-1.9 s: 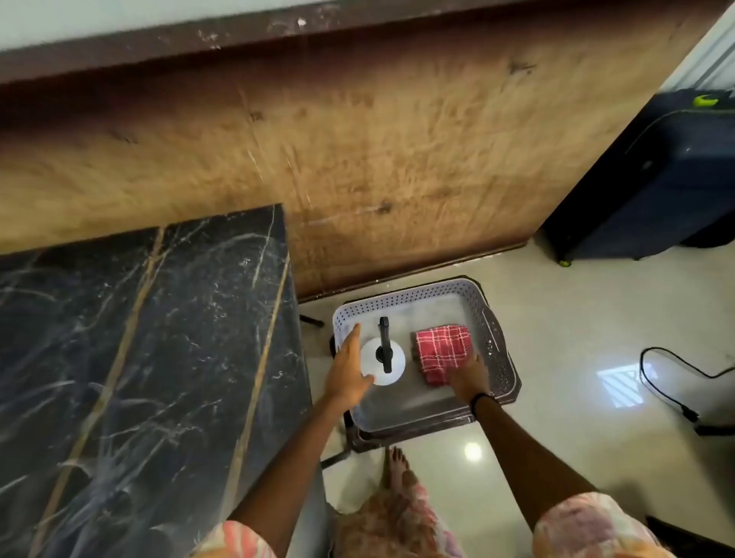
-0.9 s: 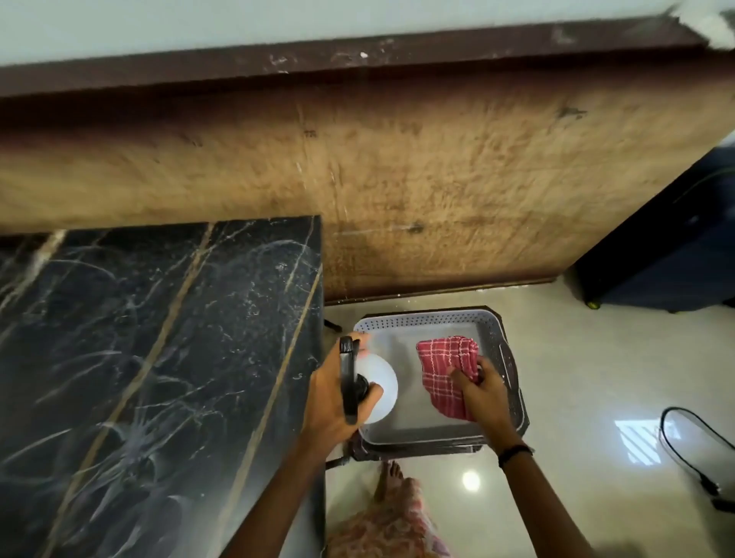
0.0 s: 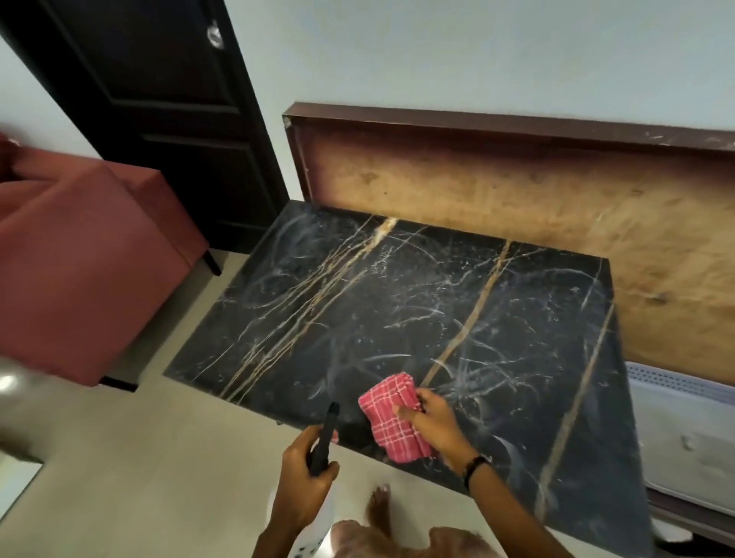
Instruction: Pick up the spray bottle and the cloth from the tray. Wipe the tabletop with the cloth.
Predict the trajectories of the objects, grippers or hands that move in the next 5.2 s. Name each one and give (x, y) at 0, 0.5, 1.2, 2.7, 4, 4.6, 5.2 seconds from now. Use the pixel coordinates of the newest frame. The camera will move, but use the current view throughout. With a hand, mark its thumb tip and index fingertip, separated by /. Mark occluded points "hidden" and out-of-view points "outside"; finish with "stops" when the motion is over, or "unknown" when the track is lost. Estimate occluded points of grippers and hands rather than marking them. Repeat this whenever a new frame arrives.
white spray bottle with black trigger: (305, 497) (290, 498) (298, 475) (310, 463) (257, 449) (120, 402) (106, 394)
red checked cloth: (396, 416) (363, 401) (364, 399) (365, 401) (360, 400) (222, 363) (226, 352)
left hand: (341, 464)/(338, 438) (326, 462)/(325, 454) (350, 445)/(350, 441) (336, 429)/(340, 433) (274, 406)/(284, 401) (141, 368)/(144, 351) (138, 368)/(142, 338)
right hand: (396, 408)/(399, 396) (390, 421)/(388, 386) (398, 428)/(391, 393) (397, 427)/(391, 391) (362, 388)/(366, 374) (213, 400)/(205, 375) (205, 365)/(209, 349)

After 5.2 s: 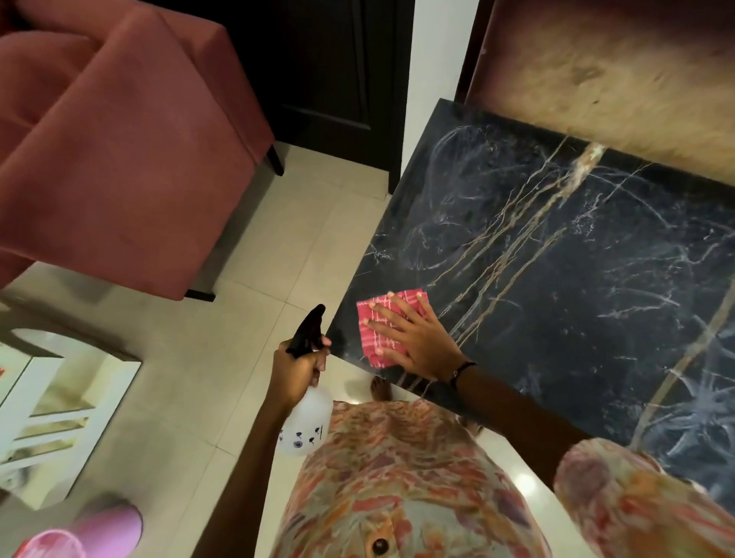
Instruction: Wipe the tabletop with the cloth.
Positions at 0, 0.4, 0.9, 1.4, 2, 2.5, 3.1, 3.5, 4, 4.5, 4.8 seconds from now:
white spray bottle with black trigger: (304, 403) (302, 395) (301, 403) (305, 385) (329, 344) (342, 317) (352, 305) (362, 287) (375, 263) (387, 230) (384, 216)
red checked cloth: (393, 327) (366, 350) (355, 331) (391, 294) (418, 271) (437, 282) (433, 267) (411, 212) (445, 184) (466, 183) (439, 149)
left hand: (319, 359)/(333, 333) (317, 356)/(327, 327) (316, 366)/(324, 341) (323, 349)/(334, 319) (346, 309)/(359, 283) (359, 285)/(372, 270) (368, 273)/(379, 261) (379, 256)/(386, 247) (389, 238)/(404, 223) (400, 209)/(416, 193) (398, 194)/(413, 181)
right hand: (381, 349)/(372, 322) (356, 385)/(346, 353) (339, 361)/(333, 332) (369, 313)/(368, 287) (398, 293)/(396, 268) (422, 311)/(413, 280) (417, 294)/(410, 261) (382, 230)/(388, 208) (418, 200)/(425, 181) (444, 202)/(448, 176) (410, 162)/(418, 143)

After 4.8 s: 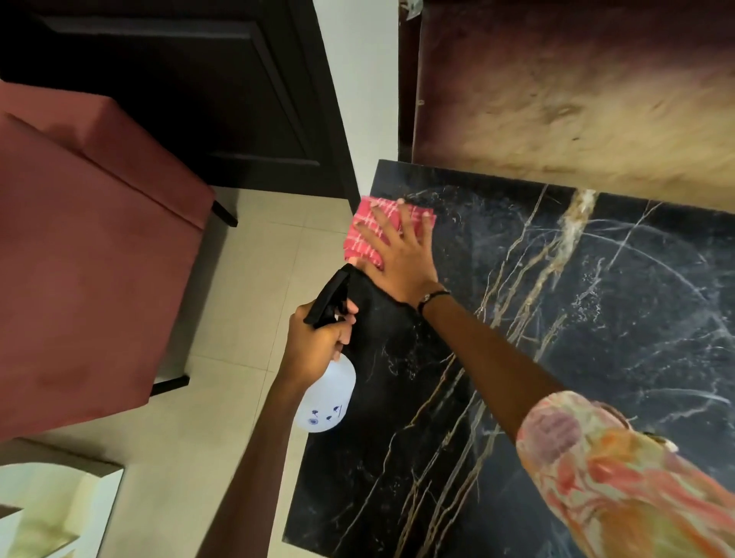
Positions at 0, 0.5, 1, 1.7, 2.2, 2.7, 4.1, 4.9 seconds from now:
white spray bottle with black trigger: (326, 374) (325, 343) (332, 334) (391, 340) (443, 350) (463, 366) (451, 463) (427, 523)
red checked cloth: (388, 234) (418, 186) (424, 189) (495, 186) (563, 215) (602, 249) (559, 287) (464, 392)
left hand: (341, 332)/(356, 314) (339, 306)/(353, 286) (346, 299)/(363, 278) (405, 304)/(425, 283) (451, 313)/(474, 291) (471, 327)/(493, 304) (459, 416)/(483, 397) (446, 466)/(462, 464)
right hand: (355, 261)/(362, 227) (385, 205)/(398, 173) (393, 208)/(405, 179) (461, 202)/(472, 172) (531, 234)/(533, 200) (567, 275)/(566, 236) (521, 317)/(523, 278) (440, 435)/(432, 383)

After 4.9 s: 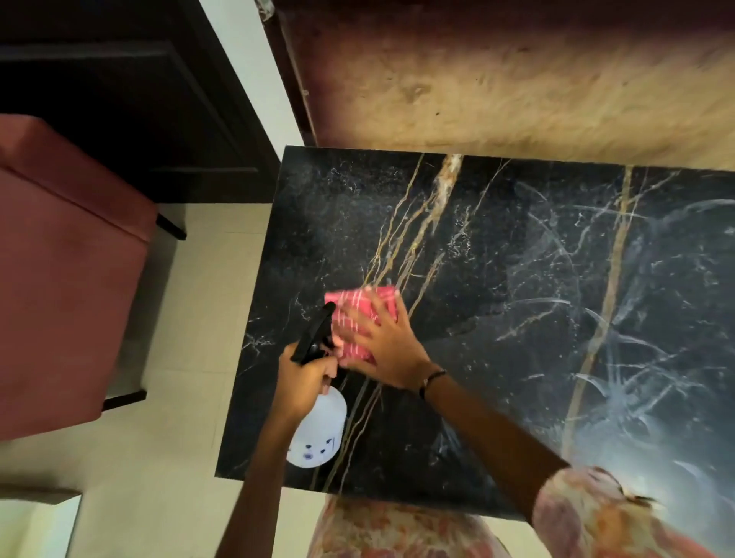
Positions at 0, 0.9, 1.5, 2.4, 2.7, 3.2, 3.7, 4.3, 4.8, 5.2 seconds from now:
white spray bottle with black trigger: (316, 408) (359, 466) (344, 509) outside outside outside (461, 545) (508, 527) (513, 484) (498, 428)
red checked cloth: (364, 323) (476, 341) (465, 416) (343, 444) (438, 482) (464, 486) (502, 466) (565, 477) (564, 375) (598, 368)
left hand: (333, 367)/(341, 359) (368, 417)/(379, 399) (350, 458)/(362, 442) (286, 546)/(295, 520) (296, 527)/(313, 509) (372, 511)/(390, 492) (471, 495)/(490, 479) (513, 478)/(536, 461) (519, 438)/(542, 419) (505, 391)/(527, 371)
right hand: (344, 360)/(338, 321) (462, 374)/(449, 335) (456, 458)/(438, 413) (322, 493)/(321, 443) (425, 525)/(413, 473) (452, 534)/(436, 482) (496, 510)/(478, 467) (565, 525)/(540, 481) (546, 408)/(534, 369) (588, 400)/(570, 360)

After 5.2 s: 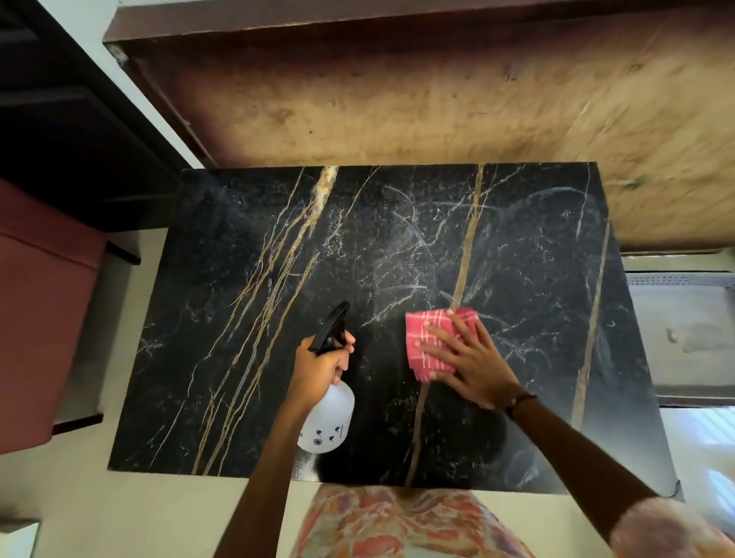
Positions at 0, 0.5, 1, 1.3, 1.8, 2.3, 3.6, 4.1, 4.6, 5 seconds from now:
white spray bottle with black trigger: (326, 398) (329, 340) (342, 270) (343, 245) (339, 221) (339, 231) (469, 251) (473, 279) (472, 341) (468, 371)
red checked cloth: (441, 343) (417, 317) (391, 255) (428, 195) (425, 194) (402, 223) (566, 196) (559, 232) (545, 248) (548, 240)
left hand: (338, 366)/(354, 347) (340, 314)/(354, 296) (356, 241)/(362, 230) (352, 223)/(359, 204) (349, 196)/(357, 182) (352, 209)/(360, 194) (473, 230)/(488, 211) (475, 255)/(490, 237) (473, 311)/(489, 294) (468, 339)/(480, 322)
right hand: (432, 371)/(420, 338) (410, 347)/(398, 315) (383, 281)/(375, 254) (409, 211)/(413, 189) (408, 210)/(411, 188) (388, 246)/(386, 218) (546, 216)/(544, 193) (542, 257)/(537, 227) (527, 274)/(521, 245) (527, 263)/(523, 239)

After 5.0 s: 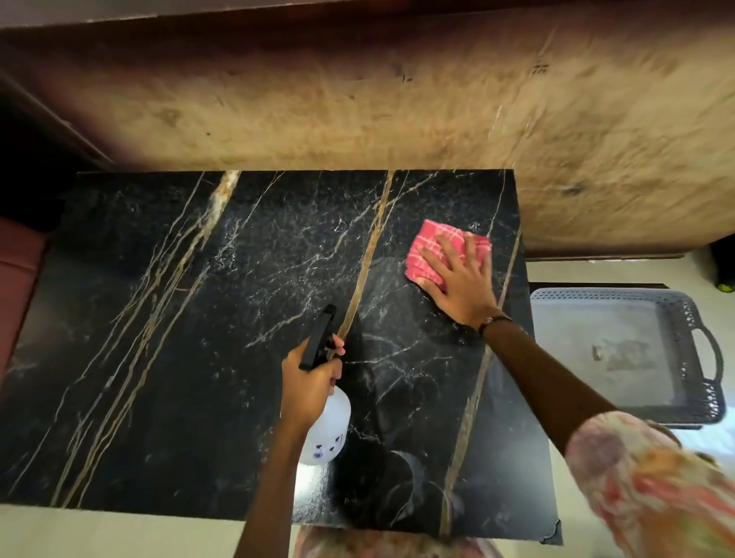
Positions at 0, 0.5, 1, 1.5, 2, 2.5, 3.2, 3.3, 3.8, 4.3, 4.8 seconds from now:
white spray bottle with black trigger: (323, 406) (308, 426) (316, 458) (340, 473) (342, 480) (329, 504) outside outside outside outside outside
red checked cloth: (447, 255) (435, 295) (420, 377) (453, 367) (477, 305) (502, 372) (431, 427) (401, 450) (393, 449) (449, 504) (518, 420)
left hand: (332, 368)/(343, 351) (316, 386)/(326, 366) (325, 413)/(334, 395) (351, 433)/(363, 409) (360, 440)/(371, 416) (343, 464)/(360, 445) (301, 555)/(317, 536) outside/(316, 548) outside outside outside
right hand: (421, 281)/(425, 253) (420, 325)/(413, 290) (411, 412)/(397, 375) (440, 401)/(431, 362) (450, 334)/(453, 300) (474, 401)/(477, 363) (400, 458)/(406, 410) (378, 487)/(380, 441) (357, 484)/(371, 423) (428, 542)/(428, 493) (488, 453)/(491, 403)

